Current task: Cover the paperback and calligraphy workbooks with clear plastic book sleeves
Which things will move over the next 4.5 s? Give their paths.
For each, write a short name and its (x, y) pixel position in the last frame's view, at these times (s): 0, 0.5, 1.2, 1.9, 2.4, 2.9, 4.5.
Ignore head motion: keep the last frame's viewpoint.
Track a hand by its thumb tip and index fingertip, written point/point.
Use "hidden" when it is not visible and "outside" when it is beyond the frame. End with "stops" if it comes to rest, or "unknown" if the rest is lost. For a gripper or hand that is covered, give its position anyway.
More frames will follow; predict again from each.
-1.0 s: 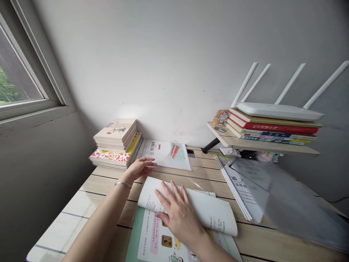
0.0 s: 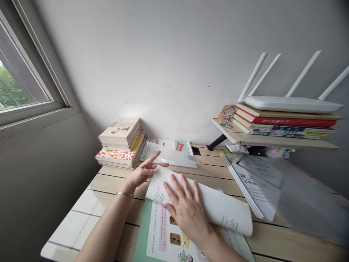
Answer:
white and green calligraphy workbook: (195, 222) (193, 222) (192, 215) stops
left hand: (157, 170)/(159, 153) (163, 175)/(166, 159) (159, 167)/(160, 156) (161, 165)/(155, 163) (155, 167)/(150, 165) (154, 167)/(149, 166) unknown
right hand: (168, 201)/(164, 182) (166, 199)/(161, 181) (219, 169)/(220, 167) (221, 169)/(221, 170) (222, 170)/(222, 171) (225, 172)/(221, 166) (225, 170)/(225, 171)

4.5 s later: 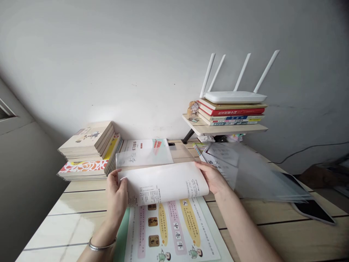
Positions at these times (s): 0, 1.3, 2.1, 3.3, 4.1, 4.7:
white and green calligraphy workbook: (169, 213) (167, 208) (168, 209) (168, 206) stops
clear plastic book sleeve: (155, 156) (160, 150) (164, 152) (166, 149) (165, 155) (165, 157)
right hand: (193, 164)/(194, 163) (193, 162)/(198, 170) (195, 168)/(195, 170) (194, 168)/(193, 170) (194, 168)/(193, 172) (194, 170)/(191, 166)

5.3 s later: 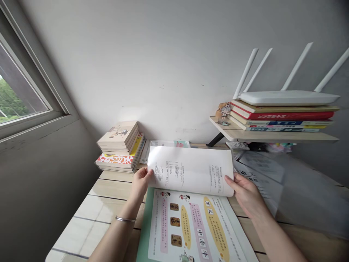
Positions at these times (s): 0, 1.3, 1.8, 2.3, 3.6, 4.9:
white and green calligraphy workbook: (192, 206) (192, 206) (193, 206) (192, 205) (190, 204) (195, 213)
right hand: (224, 175)/(221, 171) (224, 175)/(222, 171) (223, 177)/(220, 173) (223, 174)/(220, 173) (223, 173)/(222, 180) (229, 180)/(226, 177)

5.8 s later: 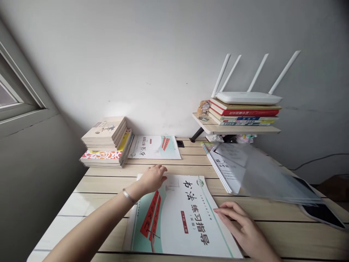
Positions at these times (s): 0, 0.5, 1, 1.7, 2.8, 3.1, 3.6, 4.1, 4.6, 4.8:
white and green calligraphy workbook: (177, 213) (175, 198) (169, 205) (171, 203) (175, 185) (176, 183) (170, 190) (170, 188) (168, 191) (168, 191)
clear plastic book sleeve: (177, 213) (175, 198) (169, 205) (171, 203) (175, 185) (176, 183) (170, 190) (170, 188) (168, 191) (168, 191)
left hand: (164, 177)/(167, 174) (164, 167)/(162, 170) (150, 183)/(145, 185) (153, 186)/(148, 188) (148, 169)/(145, 166) (146, 167)/(146, 167) (145, 174)/(141, 164) (162, 187)/(165, 174) (155, 184)/(149, 170) (142, 175)/(139, 166)
right hand: (220, 215)/(214, 214) (217, 197)/(214, 190) (187, 178)/(187, 173) (188, 176)/(190, 181) (187, 163)/(187, 164) (188, 162)/(188, 163) (185, 165)/(181, 167) (182, 167)/(180, 159) (181, 169)/(179, 164) (181, 170)/(179, 164)

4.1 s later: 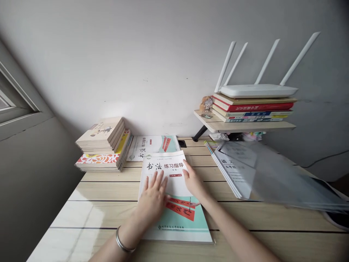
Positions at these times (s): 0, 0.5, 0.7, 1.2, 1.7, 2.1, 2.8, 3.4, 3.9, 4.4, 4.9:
white and green calligraphy workbook: (172, 194) (170, 196) (170, 196) (170, 195) (170, 194) (181, 187) (177, 178) stops
clear plastic book sleeve: (172, 194) (170, 196) (170, 196) (170, 195) (170, 194) (181, 187) (177, 175) (179, 174) (175, 157) stops
left hand: (164, 193)/(166, 178) (155, 189)/(150, 174) (142, 179)/(139, 169) (144, 178)/(140, 166) (144, 179)/(142, 167) (146, 175)/(140, 167) (133, 174)/(139, 166) (148, 203)/(154, 188) (147, 169)/(146, 171) stops
right hand: (185, 169)/(183, 161) (184, 172)/(181, 166) (183, 173)/(182, 166) (190, 169)/(196, 164) (185, 174)/(189, 175) (182, 155)/(183, 152) (178, 196)/(171, 194) (180, 195)/(179, 199) (176, 203)/(171, 195) (179, 205)/(172, 195) (180, 192)/(178, 197)

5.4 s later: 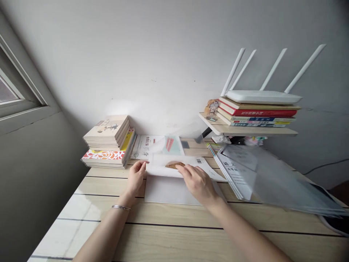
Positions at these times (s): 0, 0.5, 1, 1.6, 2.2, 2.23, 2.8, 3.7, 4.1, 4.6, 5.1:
white and green calligraphy workbook: (183, 169) (184, 175) (184, 177) (184, 177) (182, 205) (182, 205) (183, 187) (181, 183) (178, 177) (180, 181) (183, 183)
clear plastic book sleeve: (177, 144) (177, 140) (178, 136) (177, 137) (169, 152) (168, 152) (169, 155) (170, 158) (170, 157) (173, 160) (171, 160)
left hand: (147, 162)/(148, 165) (151, 133)/(151, 137) (152, 131)/(153, 134) (153, 129)/(152, 133) (143, 140)/(144, 143) (144, 141)/(144, 144) (144, 154)/(146, 145) (153, 168)/(147, 164) (147, 167)/(143, 162) (149, 169)/(143, 158) (148, 168)/(142, 156)
right hand: (184, 172)/(177, 168) (182, 182)/(180, 187) (177, 208)/(171, 197) (179, 200)/(171, 195) (170, 235)/(172, 232) (174, 226)/(172, 227) (167, 175)/(157, 167) (164, 166)/(163, 163) (186, 168)/(189, 159) (203, 173)/(203, 172) (159, 172)/(159, 167)

